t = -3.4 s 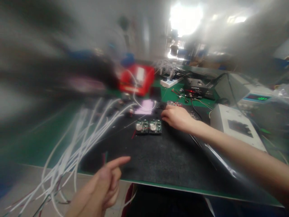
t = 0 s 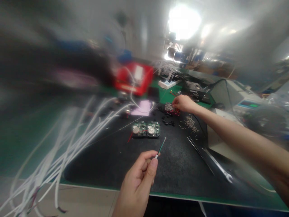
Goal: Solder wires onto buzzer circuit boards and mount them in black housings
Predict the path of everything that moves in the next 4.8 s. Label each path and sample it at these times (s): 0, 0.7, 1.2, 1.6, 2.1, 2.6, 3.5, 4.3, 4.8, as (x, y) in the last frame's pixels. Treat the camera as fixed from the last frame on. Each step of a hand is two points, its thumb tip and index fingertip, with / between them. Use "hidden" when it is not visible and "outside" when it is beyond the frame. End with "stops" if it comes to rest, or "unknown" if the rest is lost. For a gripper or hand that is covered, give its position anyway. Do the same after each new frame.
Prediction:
white cable with green and red wire ends: (157, 156) (157, 160) (179, 180) (183, 184) (184, 188) (184, 192) (184, 199) (172, 199) (166, 200)
small red and silver threaded fitting: hidden (179, 109) (192, 168) (196, 173) (192, 175) (189, 189) (188, 200) (174, 200) (158, 185)
left hand: (157, 159)/(157, 157) (156, 166)/(157, 163) (171, 189)/(179, 180) (172, 193)/(181, 183) (172, 202)/(179, 187) (175, 204)/(183, 189) (171, 202)/(180, 204) (163, 203)/(173, 211) (159, 204)/(168, 215)
right hand: (172, 106)/(174, 105) (178, 108)/(178, 111) (194, 172)/(190, 165) (197, 175)/(192, 170) (194, 177)/(191, 171) (189, 197)/(191, 190) (194, 206)/(197, 212) (184, 212)/(179, 214) (176, 216)/outside

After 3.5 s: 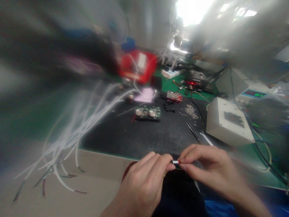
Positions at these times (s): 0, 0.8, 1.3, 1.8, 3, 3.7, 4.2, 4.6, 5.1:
white cable with green and red wire ends: (176, 162) (166, 162) (161, 162) (145, 141) (146, 182) (144, 163) (142, 161) (140, 156) (140, 159)
buzzer circuit board in black housing: (154, 114) (154, 114) (154, 114) (155, 114) (148, 136) (155, 141) (160, 146) (162, 148) (164, 154)
metal tweezers: (194, 133) (194, 133) (194, 133) hidden (192, 133) (173, 149) (176, 157) (174, 159) (174, 164)
small black ring: (172, 162) hidden hidden hidden hidden hidden (140, 157) (140, 153) (140, 156)
small red and silver threaded fitting: (179, 162) (168, 162) (155, 152) (144, 144) hidden hidden (139, 153) (140, 150) (139, 152)
left hand: (165, 165)/(173, 167) (159, 165)/(166, 171) (156, 165)/(162, 173) (144, 147)/(146, 146) (136, 132)/(161, 140) (144, 137)/(160, 143) (165, 152)/(163, 151) (170, 160)/(163, 142) (172, 167)/(162, 144)
right hand: (183, 166)/(185, 170) (175, 171)/(170, 170) (168, 172)/(163, 174) (155, 122)/(154, 107) (203, 144)/(204, 144) (192, 159)/(185, 154) (191, 173)/(184, 166) (179, 161)/(178, 177) (177, 165)/(181, 182)

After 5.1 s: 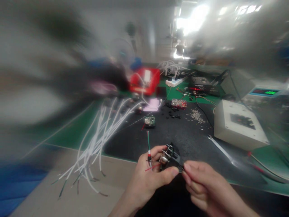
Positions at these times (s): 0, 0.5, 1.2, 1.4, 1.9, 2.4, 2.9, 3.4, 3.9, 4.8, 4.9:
white cable with green and red wire ends: (150, 162) (152, 161) (154, 163) (154, 162) (151, 160) (140, 146) (150, 164) (162, 155) (177, 156) (173, 158) (171, 161)
buzzer circuit board in black housing: (171, 157) (170, 154) (172, 156) (173, 154) (168, 148) (156, 144) (160, 148) (197, 143) (190, 146) (188, 152) (186, 153)
metal tweezers: (180, 165) (179, 158) (182, 160) (182, 160) (179, 154) (184, 152) (190, 129) (200, 137) stops
small black ring: (149, 159) (151, 158) (154, 160) (154, 159) (150, 158) (154, 157) (158, 156) (162, 154) hidden hidden hidden
small red and silver threaded fitting: (149, 156) (151, 154) (154, 156) (153, 156) (149, 156) (154, 154) (158, 153) (163, 151) (178, 155) (177, 155) hidden
left hand: (177, 168)/(169, 148) (179, 164)/(171, 148) (181, 164)/(174, 151) (181, 165)/(172, 149) (172, 155)/(165, 144) (149, 139)/(161, 146) (150, 139)/(170, 154) (168, 155)/(167, 148) (176, 163)/(183, 161) (174, 163)/(178, 154) (172, 162)/(175, 154)
right hand: (182, 166)/(188, 183) (185, 164)/(181, 166) (187, 164)/(185, 167) (185, 162)/(187, 174) (185, 163)/(182, 162) (193, 155)/(192, 170) (192, 143)/(193, 138) (193, 141)/(188, 138) (200, 139)/(186, 135) (189, 155)/(186, 140) (186, 159)/(184, 142)

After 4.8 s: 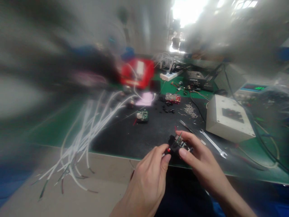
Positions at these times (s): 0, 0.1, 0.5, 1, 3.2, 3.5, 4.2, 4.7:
white cable with green and red wire ends: (164, 153) (162, 157) (162, 161) (163, 164) (162, 186) (171, 178) (173, 182) (169, 182)
buzzer circuit board in black housing: (179, 146) (178, 148) (179, 159) (181, 165) (157, 155) (159, 144) (161, 144) (157, 143)
silver wrench: (214, 144) (214, 144) (214, 144) (214, 144) (213, 143) (208, 138) (200, 175) (194, 173)
left hand: (166, 158)/(170, 149) (164, 157)/(167, 149) (164, 161)/(171, 158) (159, 164)/(167, 158) (158, 158)/(155, 145) (160, 149)/(160, 142) (166, 149)/(162, 141) (164, 150)/(155, 138)
right hand: (180, 150)/(178, 135) (177, 154)/(176, 137) (173, 166)/(176, 141) (173, 170)/(176, 150) (211, 147)/(213, 143) (215, 147)/(219, 150) (210, 194)/(215, 195) (203, 186)/(200, 191)

